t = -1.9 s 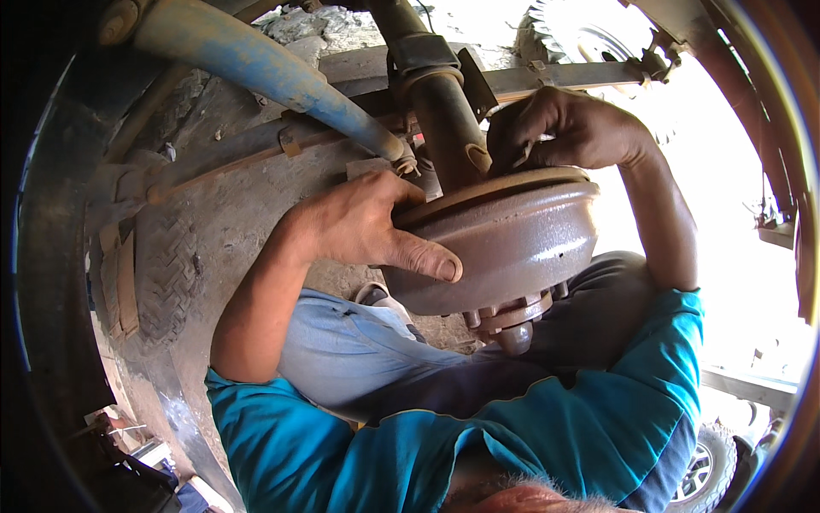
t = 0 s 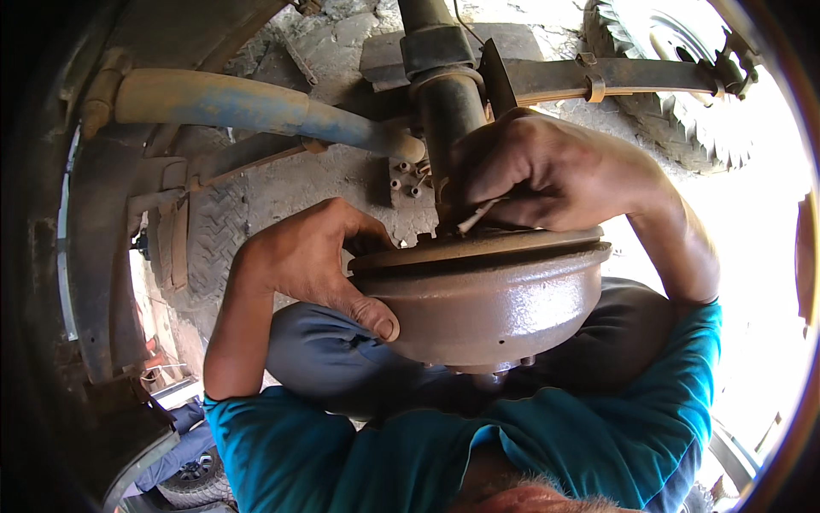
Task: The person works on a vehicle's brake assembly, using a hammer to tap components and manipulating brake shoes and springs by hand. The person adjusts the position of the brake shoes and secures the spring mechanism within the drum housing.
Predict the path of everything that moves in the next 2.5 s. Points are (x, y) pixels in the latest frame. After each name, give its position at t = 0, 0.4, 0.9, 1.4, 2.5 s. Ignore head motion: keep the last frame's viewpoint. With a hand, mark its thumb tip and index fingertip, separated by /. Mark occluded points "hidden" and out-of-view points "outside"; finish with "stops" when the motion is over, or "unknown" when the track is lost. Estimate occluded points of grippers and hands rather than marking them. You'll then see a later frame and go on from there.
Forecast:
small beige piece of sandpaper: (477, 215) (494, 223) (491, 192) (466, 188) (461, 156)
left hand: (383, 344)/(384, 259) (410, 361)/(394, 275) (420, 365)/(392, 274) (416, 361)/(398, 282) (406, 360)/(395, 271)
right hand: (491, 213)/(466, 206) (506, 218)/(508, 210) (497, 198)/(481, 201) (477, 204)/(459, 190) (451, 204)/(450, 175)

